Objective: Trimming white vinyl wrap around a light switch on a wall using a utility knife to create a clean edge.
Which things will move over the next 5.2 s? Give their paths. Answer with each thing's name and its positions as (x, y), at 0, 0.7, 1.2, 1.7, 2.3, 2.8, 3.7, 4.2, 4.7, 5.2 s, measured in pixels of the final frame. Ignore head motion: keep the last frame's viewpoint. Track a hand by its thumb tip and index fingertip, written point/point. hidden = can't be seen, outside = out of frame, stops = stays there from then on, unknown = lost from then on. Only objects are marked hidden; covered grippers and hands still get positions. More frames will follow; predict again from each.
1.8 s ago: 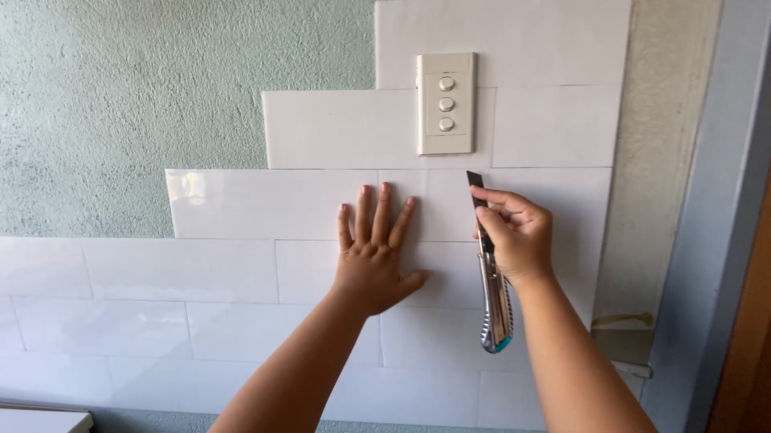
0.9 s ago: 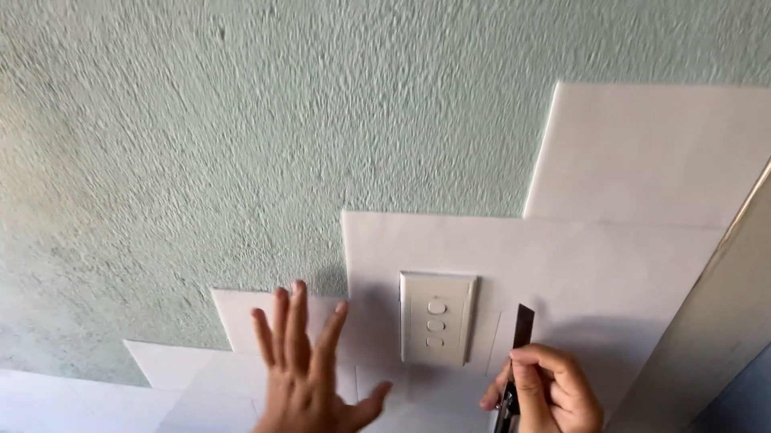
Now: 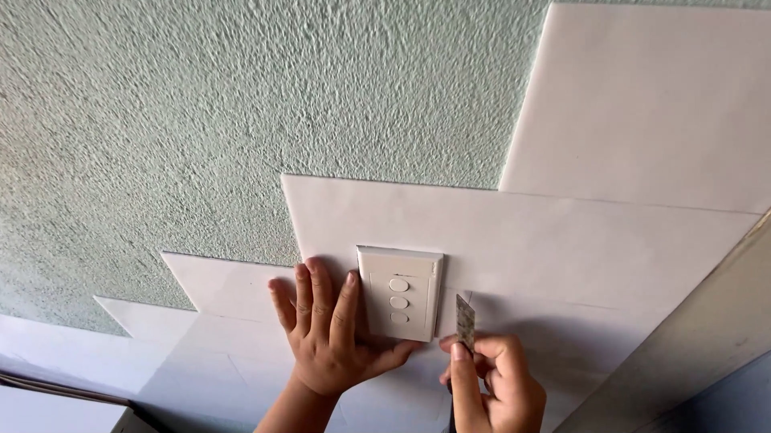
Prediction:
utility knife: (459, 391) (451, 389) (451, 389) (450, 389) (448, 388) (445, 387) stops
left hand: (419, 345)/(347, 278) (415, 353)/(343, 287) (412, 355)/(345, 287) (411, 354)/(356, 292) (410, 352)/(356, 291) (407, 352)/(355, 291) stops
right hand: (460, 349)/(453, 351) (454, 346)/(458, 366) (455, 344)/(458, 367) (453, 344)/(455, 366) (452, 345)/(457, 366) (448, 346)/(453, 366) stops

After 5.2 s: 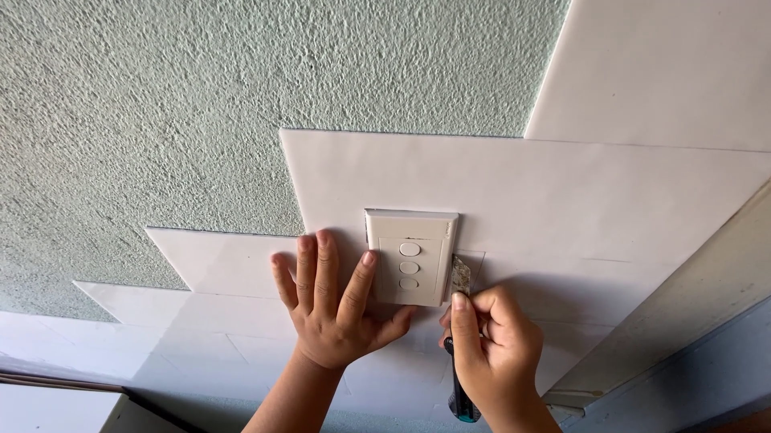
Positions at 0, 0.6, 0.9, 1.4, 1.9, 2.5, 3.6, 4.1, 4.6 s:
right hand: (459, 303)/(466, 325) (459, 301)/(465, 324) (457, 299)/(464, 324) (453, 304)/(461, 326) (458, 313)/(465, 336) (458, 299)/(467, 323) (464, 317)/(471, 344) (455, 325)/(469, 300) (455, 319)/(473, 287)

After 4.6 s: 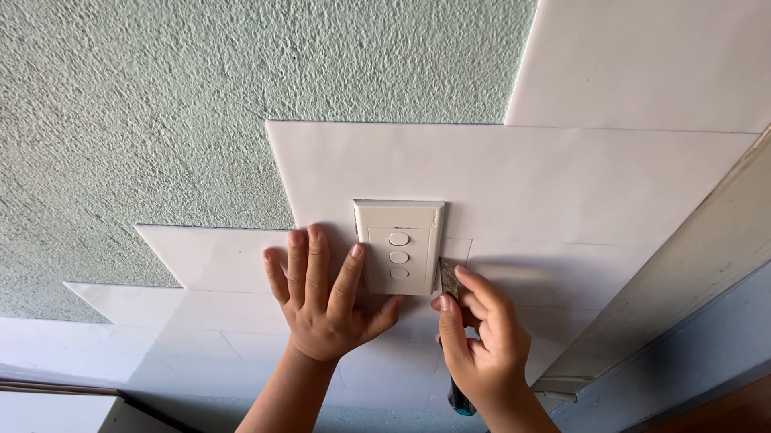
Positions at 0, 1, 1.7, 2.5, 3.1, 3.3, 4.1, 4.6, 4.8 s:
right hand: (445, 307)/(462, 275) (461, 298)/(462, 303) (452, 303)/(458, 308) (452, 306)/(457, 309) (451, 304)/(454, 309) (451, 304)/(455, 309) (451, 304)/(453, 310) (446, 304)/(449, 308) (442, 306)/(449, 309)

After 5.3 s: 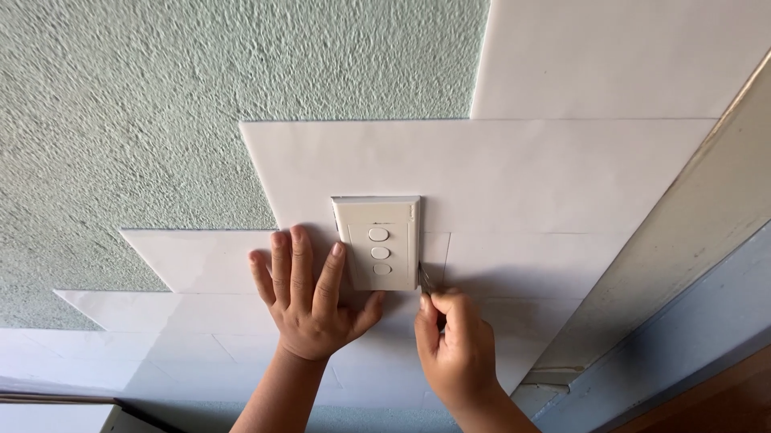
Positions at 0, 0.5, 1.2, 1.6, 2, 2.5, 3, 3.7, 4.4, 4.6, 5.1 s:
utility knife: (438, 321) (440, 318) (427, 326) (432, 323) (432, 339) (428, 331) (427, 329) (435, 319) (429, 348) (427, 360) (374, 362)
left hand: (385, 296)/(337, 247) (384, 295)/(338, 246) (382, 297)/(337, 247) (383, 296)/(338, 248) (383, 297)/(338, 246) (381, 298)/(337, 246) (380, 299)/(338, 248) (380, 297)/(337, 248) (380, 297)/(337, 247) (364, 303)/(314, 261) (354, 409)/(391, 347)
right hand: (427, 305)/(433, 309) (429, 296)/(434, 297) (428, 293)/(433, 294) (427, 293)/(432, 301) (437, 305)/(440, 312) (429, 296)/(433, 298) (430, 295)/(434, 300) (427, 295)/(433, 303) (432, 315)/(433, 322) (440, 329)/(440, 333) (410, 324)/(421, 328)

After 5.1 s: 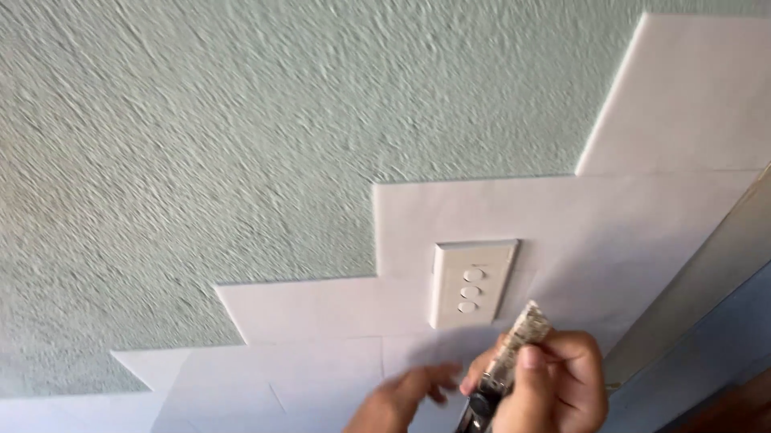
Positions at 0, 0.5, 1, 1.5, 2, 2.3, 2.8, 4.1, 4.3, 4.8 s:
utility knife: (489, 391) (397, 374) (318, 344) (316, 328) (319, 341) (322, 339) (266, 325) (270, 324) (247, 317) (250, 338)
left hand: outside/(460, 374) outside/(373, 430) (300, 397)/(319, 336) (300, 386)/(333, 346) (317, 390)/(339, 349) (324, 381)/(344, 352) (274, 363)/(288, 342) (240, 349)/(277, 323) (215, 344)/(277, 277) (235, 362)/(304, 297)
right hand: (526, 350)/(521, 352) (442, 352)/(442, 355) (338, 330)/(342, 380) (336, 312)/(348, 358) (300, 331)/(319, 365) (307, 325)/(334, 364) (249, 386)/(271, 431) (286, 367)/(271, 364) (256, 368)/(257, 298) (191, 413)/(248, 407)

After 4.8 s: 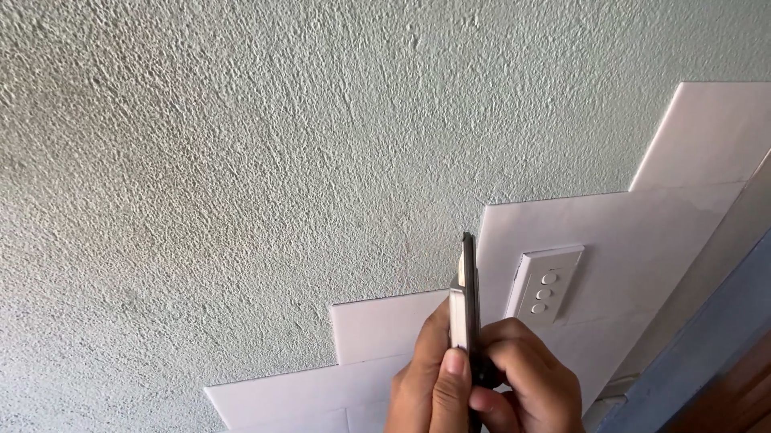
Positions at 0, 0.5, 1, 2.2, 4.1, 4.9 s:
utility knife: (464, 331) (470, 329) (470, 338) (460, 348) hidden (539, 358)
left hand: (458, 349)/(479, 301) (465, 360)/(465, 297) (466, 369)/(467, 307) (457, 377)/(449, 306) unknown
right hand: (476, 377)/(467, 387) (491, 377)/(485, 358) (487, 379)/(479, 383) (477, 360)/(469, 405) outside/(696, 412) (541, 349)/(511, 354)

